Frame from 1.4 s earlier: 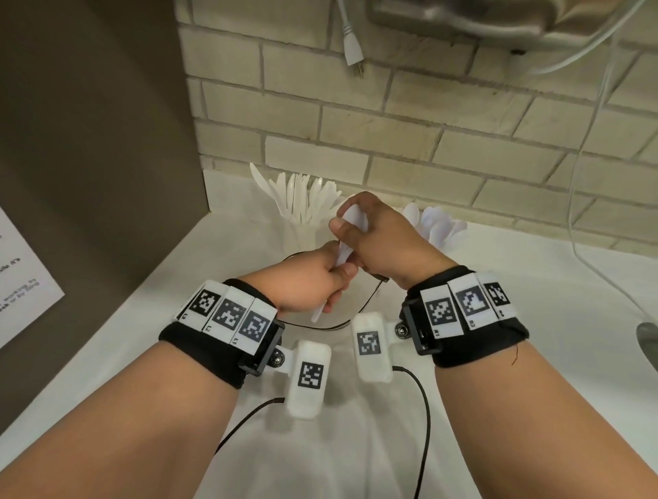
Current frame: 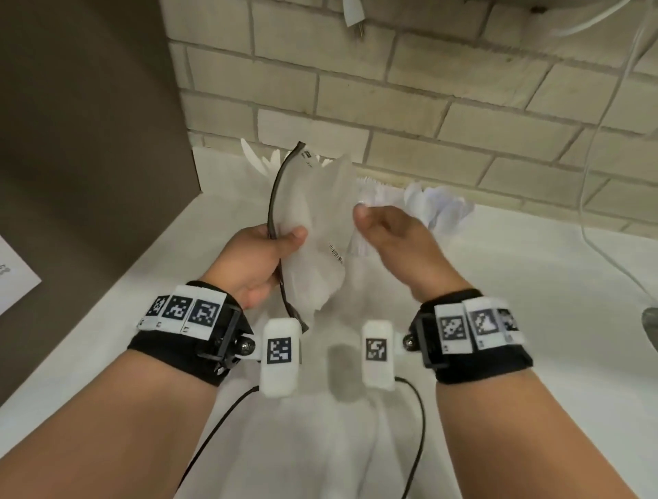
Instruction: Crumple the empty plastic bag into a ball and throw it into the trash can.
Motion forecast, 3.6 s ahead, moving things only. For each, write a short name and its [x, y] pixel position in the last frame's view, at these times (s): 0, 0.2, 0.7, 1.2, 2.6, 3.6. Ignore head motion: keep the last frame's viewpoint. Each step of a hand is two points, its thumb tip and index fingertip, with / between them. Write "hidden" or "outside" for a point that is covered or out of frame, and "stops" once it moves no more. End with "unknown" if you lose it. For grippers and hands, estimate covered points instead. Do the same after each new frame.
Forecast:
translucent plastic bag with black zip: [314, 231] [333, 241] [335, 241] [333, 244] [330, 233] [330, 361]
left hand: [305, 231]/[309, 231] [318, 235]/[328, 244] [276, 236]/[261, 195] [307, 271]/[293, 208] [322, 243]/[326, 219] [302, 349]/[305, 340]
right hand: [356, 205]/[358, 209] [341, 227]/[343, 235] [361, 240]/[381, 201] [388, 259]/[389, 253] [356, 232]/[361, 226] [335, 402]/[358, 340]

